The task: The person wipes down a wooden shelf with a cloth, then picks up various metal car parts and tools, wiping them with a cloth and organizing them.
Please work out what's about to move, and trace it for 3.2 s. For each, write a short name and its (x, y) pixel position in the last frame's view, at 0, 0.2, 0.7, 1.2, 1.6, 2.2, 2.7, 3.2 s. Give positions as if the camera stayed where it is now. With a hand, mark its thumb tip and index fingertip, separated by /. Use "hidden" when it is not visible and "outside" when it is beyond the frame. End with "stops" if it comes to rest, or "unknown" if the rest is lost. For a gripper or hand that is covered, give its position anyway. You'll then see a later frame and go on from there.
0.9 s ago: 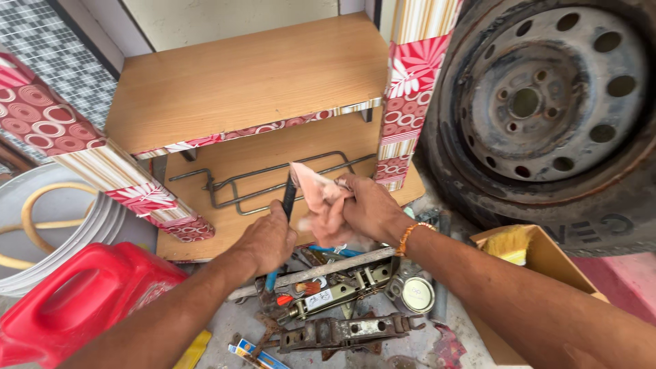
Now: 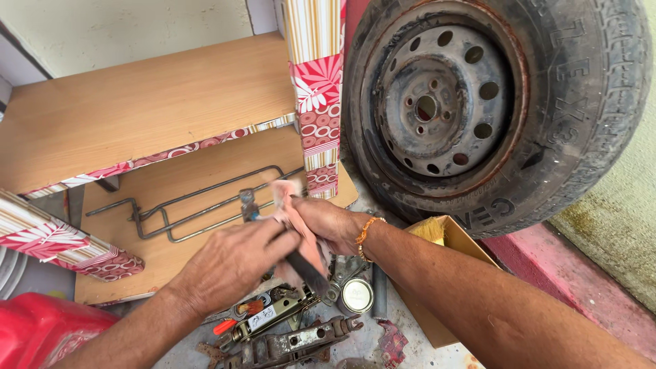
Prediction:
claw hammer with blue and black handle: (293, 257) (297, 268) (310, 252) (283, 277) (255, 265) (256, 213) (219, 234) (214, 223)
pink cloth: (297, 228) (312, 255) (305, 250) (289, 294) (288, 298) (284, 194) (247, 239) (239, 238)
left hand: (272, 257)/(290, 237) (286, 279)/(301, 265) (244, 230)/(246, 204) (223, 212)/(223, 245) (219, 211)/(213, 265) (198, 182)/(200, 217) (225, 202)/(225, 234) (225, 194)/(220, 219)
right hand: (291, 201)/(278, 227) (276, 224)/(271, 235) (282, 211)/(282, 221) (244, 273)/(244, 280) (249, 282)/(240, 275) (292, 153)/(300, 189) (269, 253)/(258, 231) (260, 250)/(247, 223)

